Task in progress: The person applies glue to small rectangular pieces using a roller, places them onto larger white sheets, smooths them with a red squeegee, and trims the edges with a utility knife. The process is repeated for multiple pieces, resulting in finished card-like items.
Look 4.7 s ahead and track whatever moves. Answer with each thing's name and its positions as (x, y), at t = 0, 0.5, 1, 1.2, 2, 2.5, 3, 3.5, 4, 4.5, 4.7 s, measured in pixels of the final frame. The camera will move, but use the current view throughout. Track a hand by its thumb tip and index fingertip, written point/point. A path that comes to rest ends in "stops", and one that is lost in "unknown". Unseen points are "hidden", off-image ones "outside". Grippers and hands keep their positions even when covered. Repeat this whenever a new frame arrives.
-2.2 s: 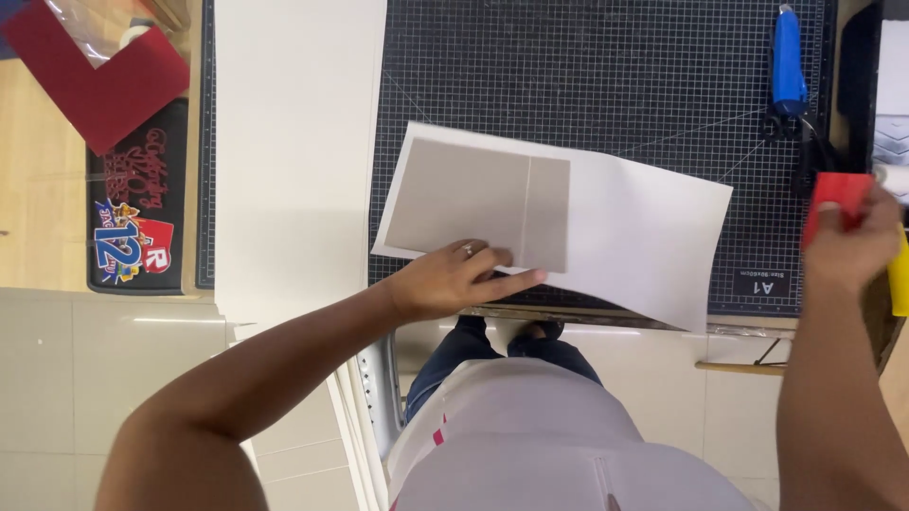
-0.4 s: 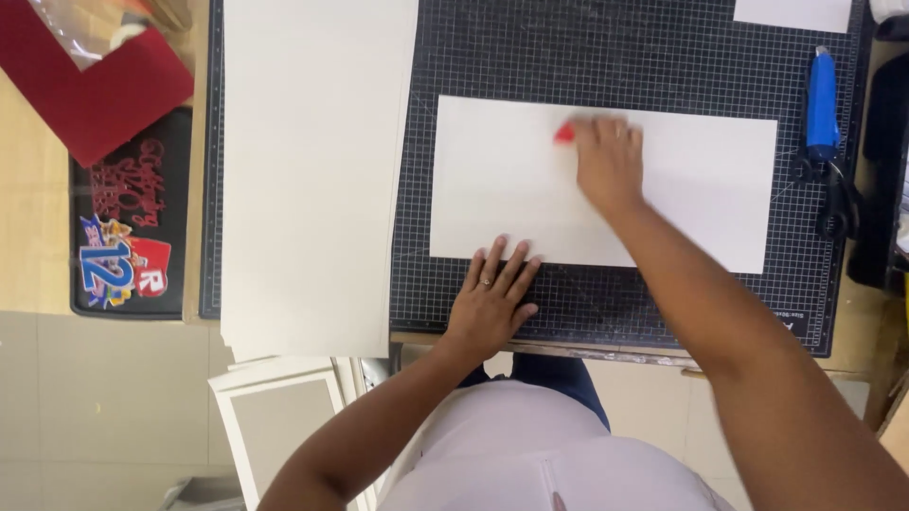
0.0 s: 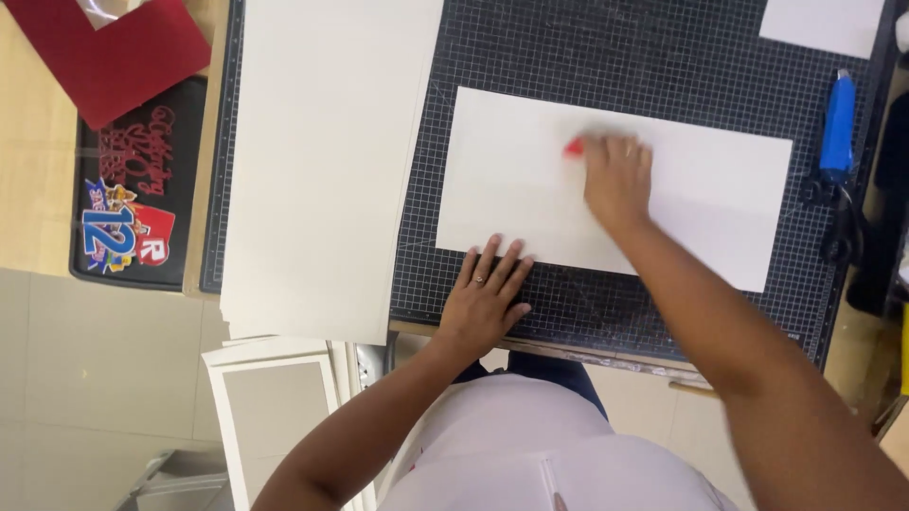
red squeegee: (587, 148) (513, 107) (462, 180) (477, 122) (472, 223) (636, 236) (621, 109) (653, 108) (626, 225) (616, 204) (608, 164)
left hand: (532, 304)/(530, 255) (507, 295)/(501, 249) (502, 294)/(497, 254) (497, 295)/(493, 250) (480, 290)/(478, 248) (518, 238)/(520, 204) (557, 221)/(553, 174) (570, 210)/(569, 167) (604, 194)/(610, 149) (562, 184)/(561, 136) (557, 187)/(555, 139)
right hand: (588, 160)/(582, 147) (517, 138)/(510, 121) (466, 181)/(455, 166) (483, 134)/(469, 117) (474, 228)/(466, 214) (628, 242)/(625, 226) (615, 133)/(617, 115) (643, 122)/(659, 105) (619, 215)/(632, 217) (623, 210)/(608, 197) (619, 175)/(608, 161)

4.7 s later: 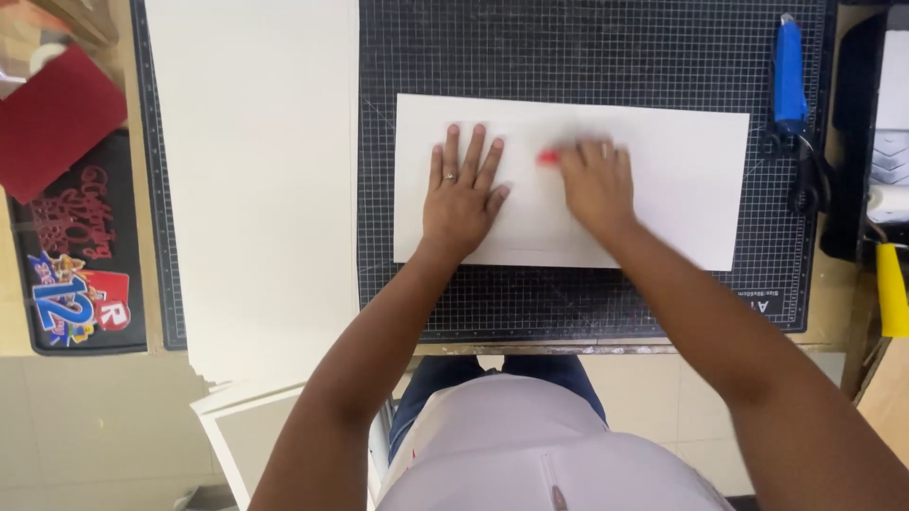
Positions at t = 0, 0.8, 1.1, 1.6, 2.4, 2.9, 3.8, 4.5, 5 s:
red squeegee: (560, 158) (440, 101) (480, 98) (462, 84) (431, 110) (405, 136) (392, 131) (401, 170) (395, 173)
left hand: (509, 189)/(499, 141) (486, 203)/(469, 154) (481, 205)/(462, 160) (503, 242)/(490, 199) (532, 274)/(528, 228) (536, 270)/(519, 222) (529, 234)/(503, 185) stops
right hand: (572, 167)/(559, 154) (441, 116)/(440, 94) (479, 118)/(474, 95) (467, 105)/(461, 82) (437, 121)/(426, 103) (419, 156)/(410, 144) (408, 111)/(389, 127) (404, 153)/(398, 166) (394, 157)/(392, 166)

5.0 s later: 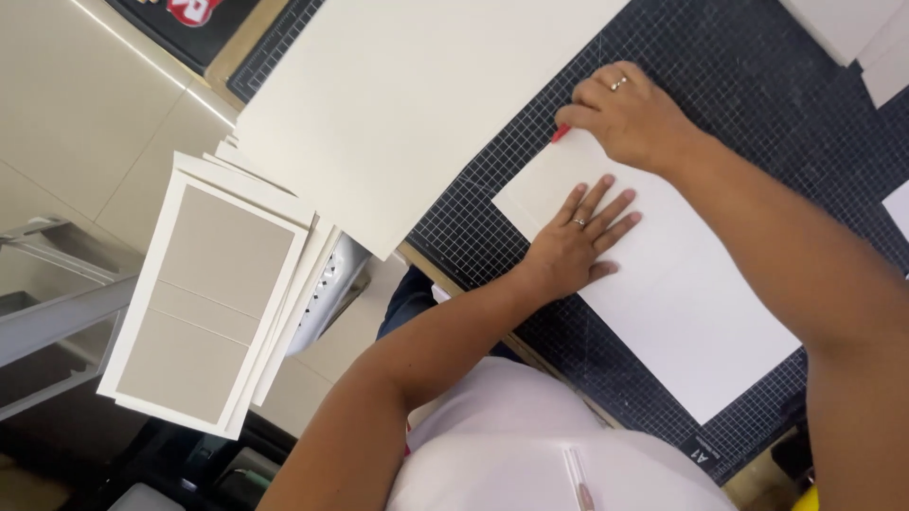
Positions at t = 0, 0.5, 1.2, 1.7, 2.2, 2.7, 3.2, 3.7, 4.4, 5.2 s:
red squeegee: (565, 129) (522, 183) (629, 91) (608, 123) (552, 202) (532, 207) (643, 218) (716, 226) (742, 205) (579, 276)
left hand: (619, 272)/(638, 219) (623, 272)/(629, 227) (527, 296)/(543, 245) (520, 292)/(540, 247) (521, 293)/(538, 250) (520, 293)/(538, 250) (522, 292)/(544, 251) (522, 296)/(544, 254) (609, 264)/(626, 235) (613, 234)/(649, 215)
right hand: (582, 116)/(568, 121) (537, 175)/(519, 181) (625, 117)/(634, 90) (598, 152)/(600, 128) (556, 213)/(558, 188) (534, 227)/(541, 189) (650, 232)/(648, 214) (704, 246)/(716, 224) (730, 231)/(743, 208) (587, 287)/(588, 269)

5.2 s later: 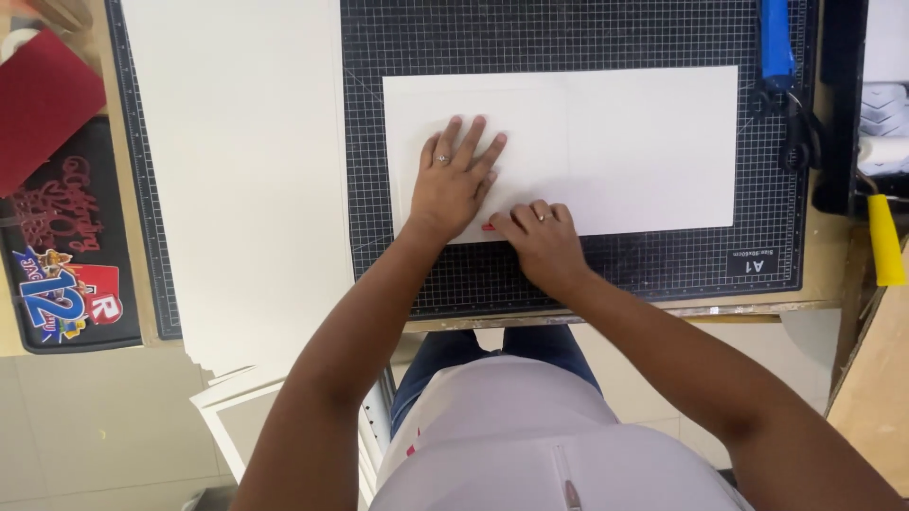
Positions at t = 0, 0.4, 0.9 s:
red squeegee: (498, 227) (574, 186) (525, 162)
right hand: (513, 229)/(499, 217) (562, 188)/(578, 194) (526, 163)/(540, 165)

